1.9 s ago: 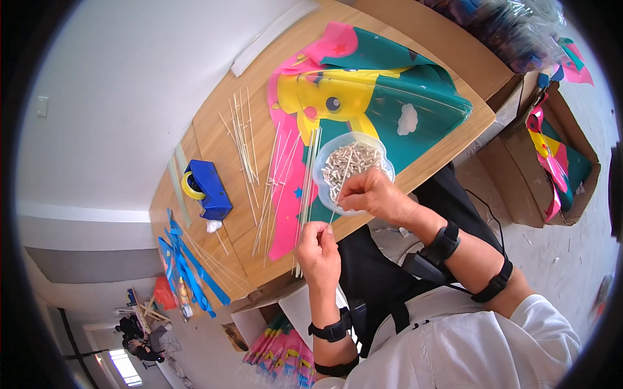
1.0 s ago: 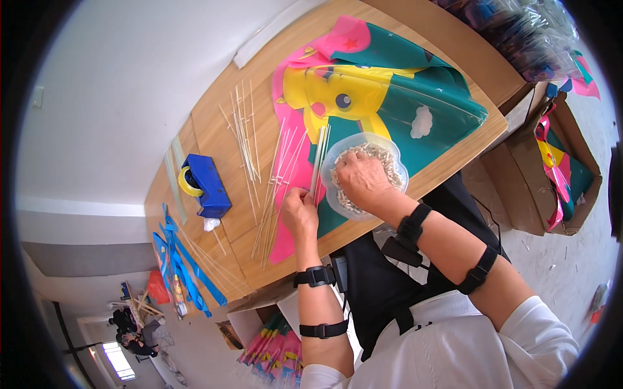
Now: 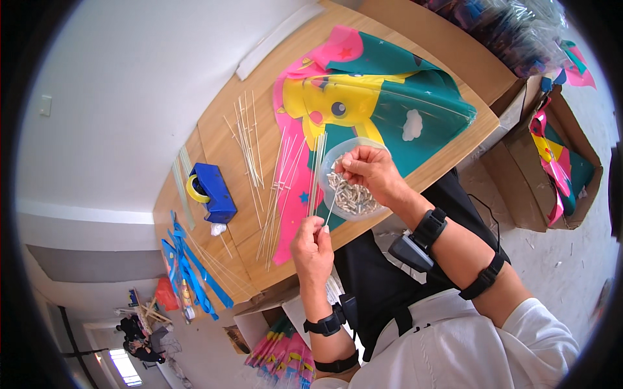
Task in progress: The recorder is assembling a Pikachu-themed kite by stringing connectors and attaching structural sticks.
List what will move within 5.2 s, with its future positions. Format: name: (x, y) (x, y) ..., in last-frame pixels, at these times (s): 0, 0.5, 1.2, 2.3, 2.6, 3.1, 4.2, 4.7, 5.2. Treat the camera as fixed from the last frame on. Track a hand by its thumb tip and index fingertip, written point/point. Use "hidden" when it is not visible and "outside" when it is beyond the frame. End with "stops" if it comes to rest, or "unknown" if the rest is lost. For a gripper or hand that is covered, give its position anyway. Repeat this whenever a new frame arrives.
thin white stick: (325, 224) (326, 223) (326, 226) (320, 241) (318, 244) (323, 244) (328, 241) (332, 236) (344, 229)
left hand: (324, 230)/(322, 223) (324, 228)/(322, 218) (324, 231)/(322, 221) (326, 229)/(327, 218) (324, 234)/(326, 222) (331, 231)/(331, 220) (332, 232)/(333, 221) (332, 230)/(334, 221) (343, 230)/(343, 226)
right hand: (342, 159)/(345, 165) (354, 161)/(351, 165) (355, 162)/(353, 163) (354, 170)/(348, 168) (356, 173)/(349, 171) (363, 166)/(354, 167) (360, 174)/(355, 169) (361, 175)/(358, 172) (357, 191)/(357, 191)

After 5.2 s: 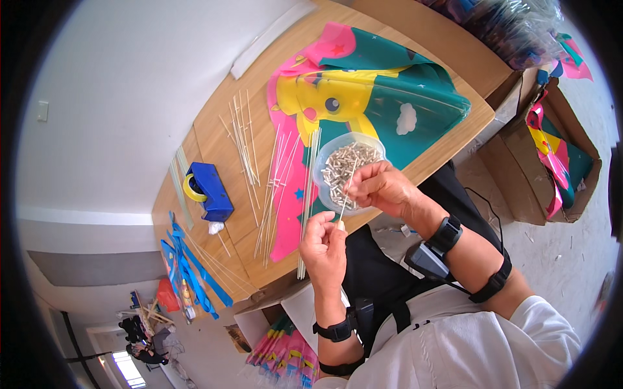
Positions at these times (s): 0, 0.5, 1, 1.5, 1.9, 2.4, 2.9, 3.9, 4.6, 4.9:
thin white stick: (340, 224) (285, 200) hidden hidden hidden hidden hidden hidden hidden hidden
thin white stick: hidden hidden (307, 195) (306, 207) (320, 218) (325, 226) (329, 226) (306, 201) hidden hidden
left hand: (339, 225)/(339, 221) (298, 199)/(300, 202) (302, 194)/(299, 196) (306, 212)/(302, 213) (320, 222)/(317, 217) (324, 231)/(322, 219) (328, 230)/(327, 217) (313, 206)/(312, 209) (308, 198)/(303, 200) (308, 198)/(303, 200)
right hand: (352, 185)/(352, 185) (340, 190)/(343, 192) (342, 182)/(342, 179) (341, 150)/(340, 154) (340, 168)/(338, 171) (353, 161)/(352, 163) (351, 169)/(355, 168) (344, 200)/(343, 200) (332, 176)/(329, 171) (334, 165)/(333, 162)

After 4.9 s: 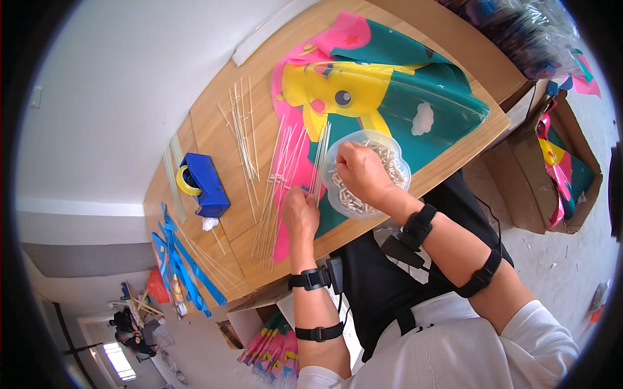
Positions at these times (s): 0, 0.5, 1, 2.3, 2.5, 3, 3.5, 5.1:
thin white stick: (311, 193) (303, 187) (299, 189) (329, 221) (330, 222) (332, 226) (334, 225) (330, 242)
left hand: (311, 196)/(306, 198) (303, 194)/(298, 194) (301, 196)/(294, 197) (328, 226)/(330, 205) (328, 227)/(332, 207) (329, 232)/(329, 216) (332, 230)/(333, 213) (334, 234)/(339, 214)
right hand: (342, 163)/(342, 159) (353, 165)/(353, 165) (352, 168)/(353, 167) (358, 159)/(348, 154) (359, 158)/(349, 155) (365, 157)/(365, 159) (364, 163)/(357, 160) (367, 164)/(365, 168)

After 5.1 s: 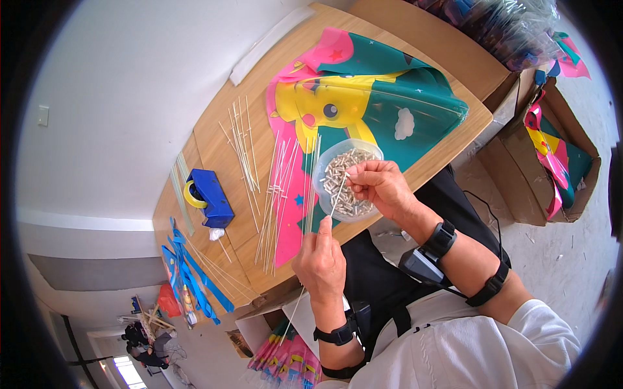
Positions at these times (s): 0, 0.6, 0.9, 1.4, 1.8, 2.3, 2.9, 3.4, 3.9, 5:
thin white stick: (321, 243) (321, 244) (321, 244) (324, 243) (333, 229) (278, 199) hidden hidden hidden hidden
thin white stick: hidden hidden hidden hidden hidden hidden (306, 203) (297, 209) (309, 231) (310, 238)
left hand: (325, 236)/(327, 217) (323, 238)/(326, 219) (322, 239)/(326, 220) (326, 236)/(327, 224) (333, 231)/(333, 231) (286, 199)/(284, 200) (303, 205)/(299, 207) (297, 217)/(295, 214) (308, 240)/(304, 233) (309, 249)/(306, 240)
right hand: (351, 170)/(350, 175) (352, 170)/(350, 175) (351, 173)/(349, 174) (354, 176)/(352, 175) (340, 218)/(341, 218) (344, 191)/(345, 189) (337, 185)/(336, 180) (348, 174)/(349, 174) (340, 193)/(338, 191) (333, 203)/(333, 199)

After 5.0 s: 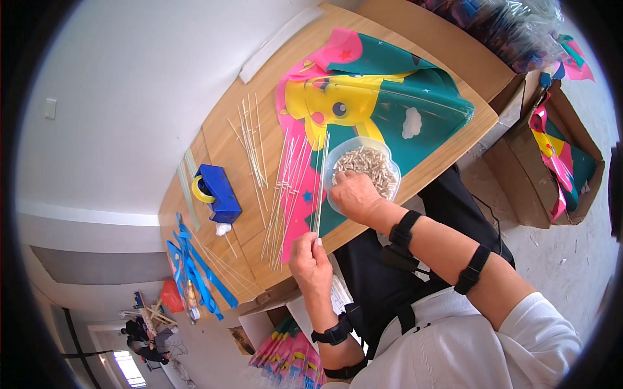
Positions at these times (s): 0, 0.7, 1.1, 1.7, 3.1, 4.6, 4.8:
thin white stick: (318, 233) (326, 232) (327, 230) (328, 231) (319, 245) (333, 236) (335, 234)
left hand: (316, 244)/(314, 235) (325, 239)/(325, 231) (325, 236)/(323, 223) (327, 235)/(325, 222) (325, 239)/(328, 223) (331, 234)/(332, 222) (334, 235)/(333, 229)
right hand: (341, 200)/(341, 196) (343, 180)/(347, 181) (348, 177)/(347, 174) (349, 176)/(344, 175) (349, 190)/(354, 185) (355, 187)/(355, 185) (356, 188)/(356, 183)

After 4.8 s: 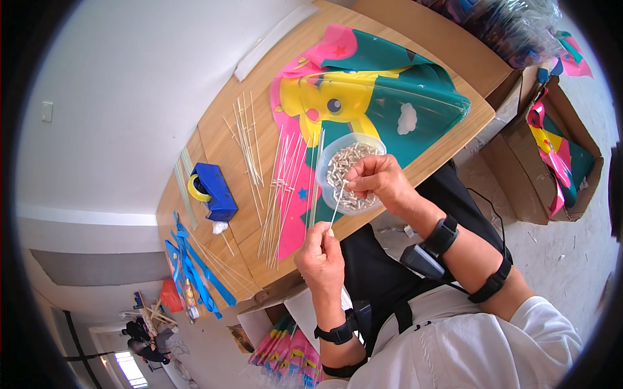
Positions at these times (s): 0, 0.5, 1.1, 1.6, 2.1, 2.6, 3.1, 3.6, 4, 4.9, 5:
thin white stick: (330, 231) (340, 224) (276, 206) hidden hidden hidden hidden hidden hidden hidden hidden
bundle of white sticks with connectors: (281, 191) (281, 191) (281, 191) (283, 190) (279, 193) (278, 194) (267, 192) (228, 156) (231, 158) stops
left hand: (329, 232)/(328, 227) (340, 228)/(338, 226) (288, 213)/(287, 213) (286, 229)/(267, 222) (279, 229)/(276, 229) (282, 228)/(277, 227) (277, 228)/(275, 227) (239, 173)/(240, 175) (251, 176)/(248, 178) (314, 201)/(309, 206) (312, 203)/(308, 206)
right hand: (350, 185)/(350, 180) (344, 220)/(346, 216) (343, 204)/(345, 204) (353, 197)/(353, 198) (351, 199)/(352, 199) (284, 230)/(285, 228) (274, 218)/(270, 212) (301, 223)/(296, 220) (337, 204)/(332, 202) (366, 169)/(368, 170) (362, 172)/(363, 173)

